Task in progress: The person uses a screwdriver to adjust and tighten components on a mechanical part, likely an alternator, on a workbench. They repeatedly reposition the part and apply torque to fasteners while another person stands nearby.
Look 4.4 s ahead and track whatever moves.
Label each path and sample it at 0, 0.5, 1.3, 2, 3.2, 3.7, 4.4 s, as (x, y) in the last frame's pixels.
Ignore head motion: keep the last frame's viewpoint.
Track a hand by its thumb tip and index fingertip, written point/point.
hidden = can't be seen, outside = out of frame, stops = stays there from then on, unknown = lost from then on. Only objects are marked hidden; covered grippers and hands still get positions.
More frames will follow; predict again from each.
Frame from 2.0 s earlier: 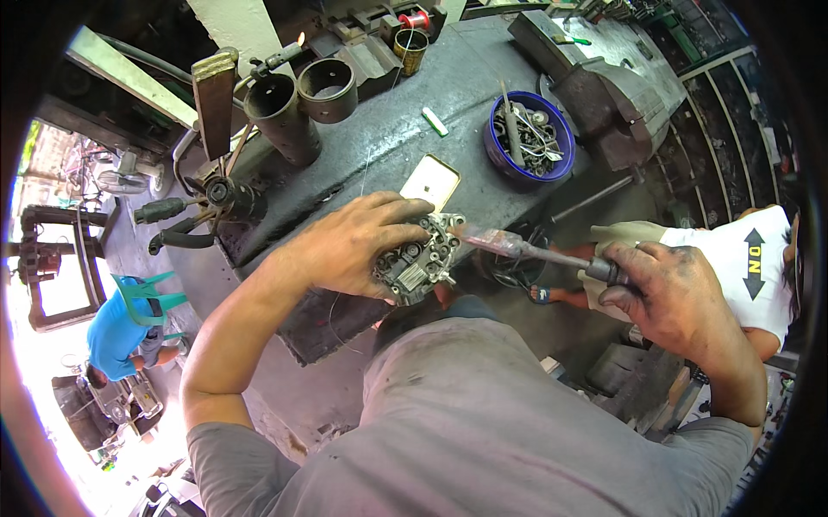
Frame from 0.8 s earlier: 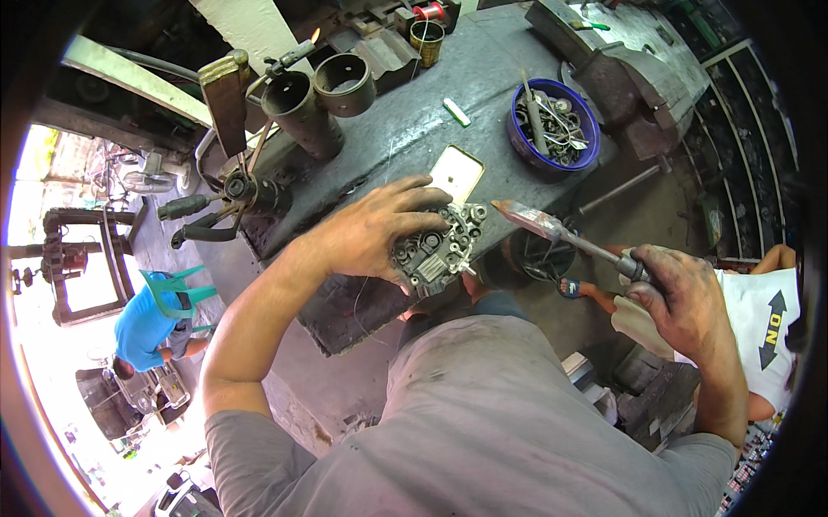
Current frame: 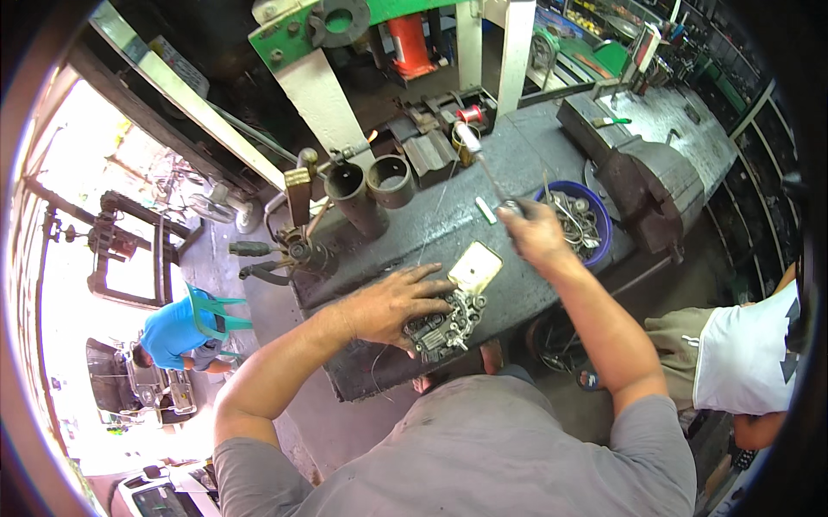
metal alternator: (442, 323) (438, 318) (440, 320) (439, 319) (414, 315) (481, 359) (675, 357)
large soldering iron: (486, 171) (391, 177) (400, 195) stops
left hand: (406, 354)/(452, 308) (402, 352)/(449, 306) (404, 349)/(447, 303) (404, 350)/(447, 303) (422, 349)/(423, 323) (463, 362)/(478, 346) (671, 383)/(683, 360)
right hand: (497, 209)/(497, 217) (388, 220)/(406, 192) (517, 308)/(529, 283) (504, 318)/(509, 294) (430, 354)/(424, 323) (479, 399)/(491, 363) (663, 389)/(670, 367)

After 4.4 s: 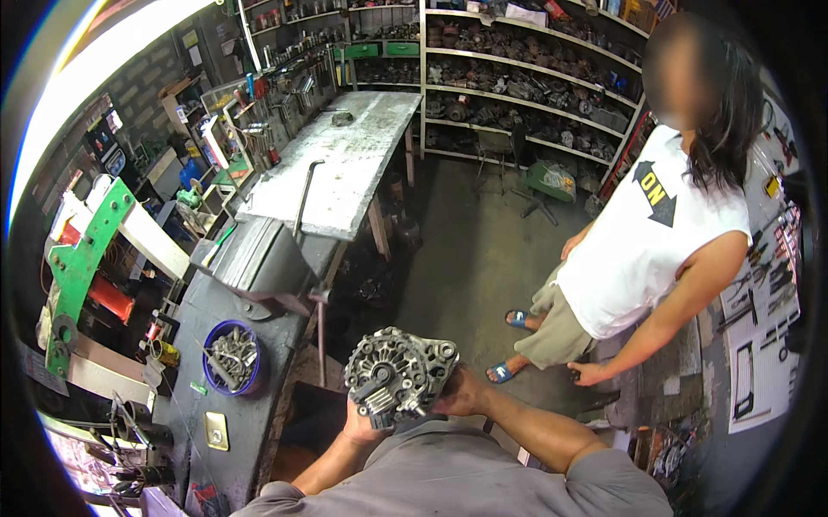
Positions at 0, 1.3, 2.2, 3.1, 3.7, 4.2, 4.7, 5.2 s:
metal alternator: (396, 376) (415, 121) (380, 121) (380, 90) stops
left hand: (406, 404)/(401, 373) (422, 127)/(417, 120) (393, 114)/(380, 116) (392, 95)/(370, 96) (391, 92)/(367, 91) (391, 94)/(367, 95) (389, 96)/(362, 104) (393, 93)/(367, 86)
right hand: (421, 406)/(406, 384) (429, 127)/(416, 121) (396, 121)/(381, 123) (369, 83)/(364, 84) (385, 77)/(381, 77) stops

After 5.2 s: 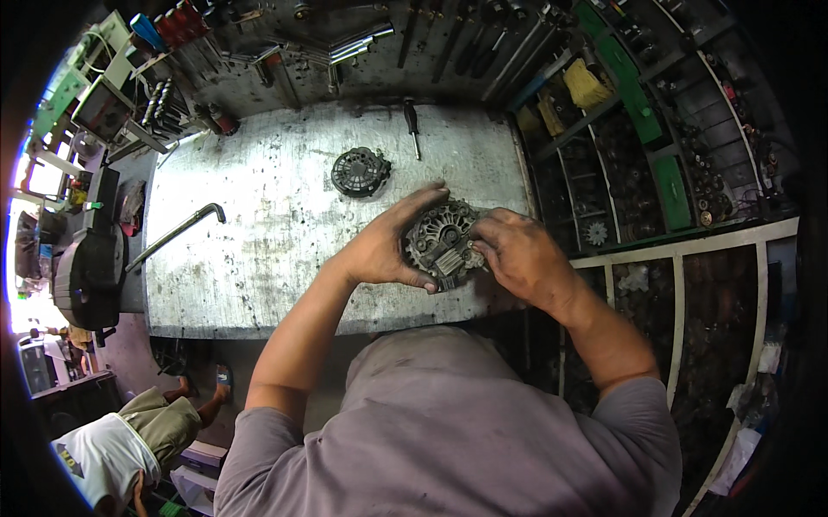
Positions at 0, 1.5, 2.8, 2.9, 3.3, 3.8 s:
round black vented alternator cover: (360, 172) (360, 172) (360, 172) (360, 172) (363, 173) (331, 197)
left hand: (433, 291)/(440, 195) (421, 294)/(456, 221) (429, 305)/(443, 191) (425, 301)/(438, 187) (377, 196)/(346, 150) (351, 213)/(314, 177)
right hand: (477, 246)/(474, 234) (476, 253)/(468, 237) (467, 255)/(485, 247) (466, 253)/(486, 245) (386, 154)/(380, 146) (393, 151)/(388, 145)

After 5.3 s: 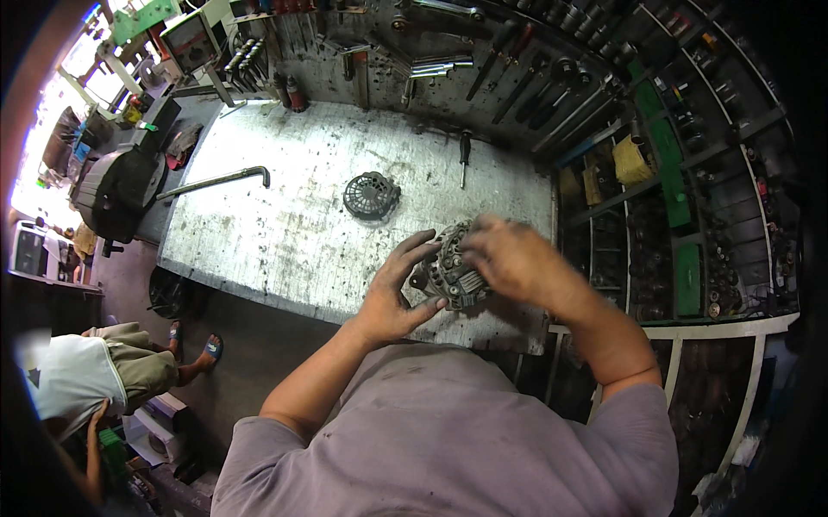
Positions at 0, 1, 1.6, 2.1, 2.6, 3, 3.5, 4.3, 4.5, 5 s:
black-handled socket screwdriver: (464, 156) (464, 156) (464, 156) (464, 156) (464, 156) (451, 163) (511, 182) (512, 186) (508, 205) (444, 212)
small ratchet wrench: (439, 129) (439, 129) (439, 129) (439, 129) (439, 129) (431, 131) (486, 158) (585, 201) (591, 234) (521, 224)
left hand: (443, 298)/(442, 248) (443, 304)/(440, 241) (447, 301)/(443, 235) (450, 300)/(450, 229) (436, 306)/(421, 242) (386, 300)/(341, 265) (448, 232)/(425, 181) (527, 209)/(507, 178) (521, 236)/(508, 201) (473, 228)/(464, 186)
right hand: (473, 248)/(472, 244) (450, 178)/(446, 171) (464, 294)/(460, 293) (466, 300)/(464, 289) (469, 194)/(477, 182) (437, 150)/(458, 146) (518, 182)/(504, 162) (587, 186)/(542, 182) (600, 198)/(559, 205) (517, 229)/(517, 212)

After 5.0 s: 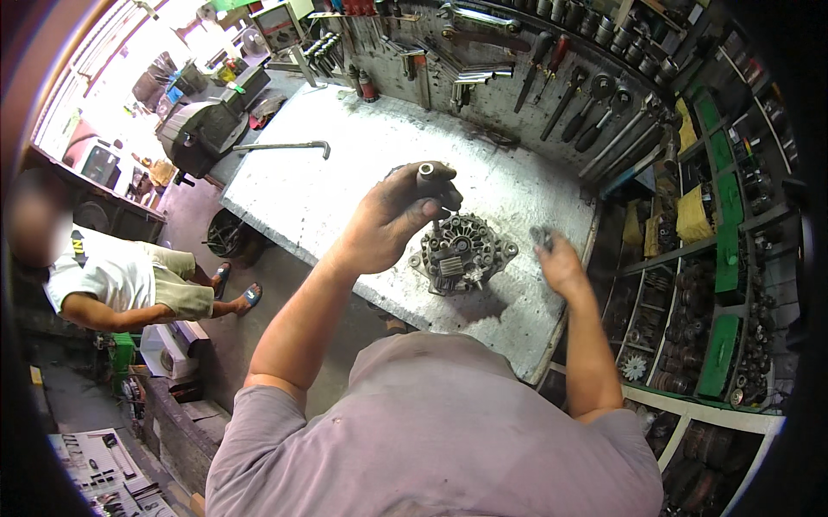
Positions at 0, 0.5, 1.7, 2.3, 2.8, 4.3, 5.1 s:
black-handled socket screwdriver: (431, 193) (433, 215) (447, 222) (457, 219) (461, 217) (454, 220) (451, 217)
small ratchet wrench: (542, 240) hidden (532, 283) stops
left hand: (440, 204)/(450, 171) (432, 230)/(441, 203) (472, 293)/(448, 217) (466, 288)/(453, 229) (467, 291)/(454, 228) (467, 289)/(439, 220) (468, 290)/(454, 233)
right hand: (538, 245)/(544, 229) (516, 246)/(527, 218) (464, 223)/(458, 211) (463, 222)/(467, 202) (468, 215)/(480, 202) (455, 225)/(453, 196) (455, 229)/(452, 201)

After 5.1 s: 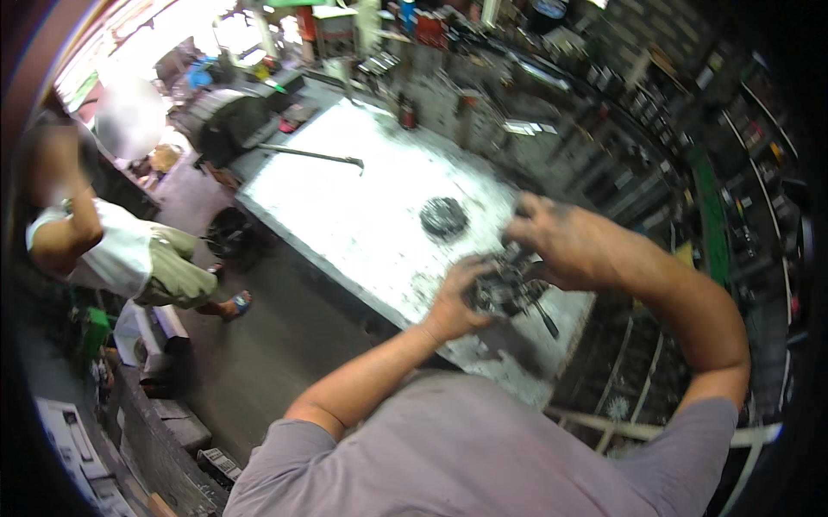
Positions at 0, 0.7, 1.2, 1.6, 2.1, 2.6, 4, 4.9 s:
metal alternator: (505, 286) (507, 281) (507, 283) (508, 282) (508, 282) (509, 286) (500, 289) (495, 306)
black-handled socket screwdriver: (515, 248) (525, 246) (530, 246) (528, 250) (524, 249) (510, 257) (523, 270) (508, 270)
left hand: (498, 319)/(495, 266) (501, 311)/(495, 262) (505, 313)/(498, 260) (504, 313)/(498, 259) (504, 314)/(498, 259) (500, 320)/(494, 265) (494, 299)/(492, 275) (502, 291)/(510, 258)
right hand: (519, 259)/(518, 235) (524, 251)/(529, 234) (524, 250)/(528, 232) (531, 255)/(532, 239) (527, 257)/(542, 232) (522, 256)/(525, 232) (528, 281)/(526, 260) (507, 286)/(517, 256)

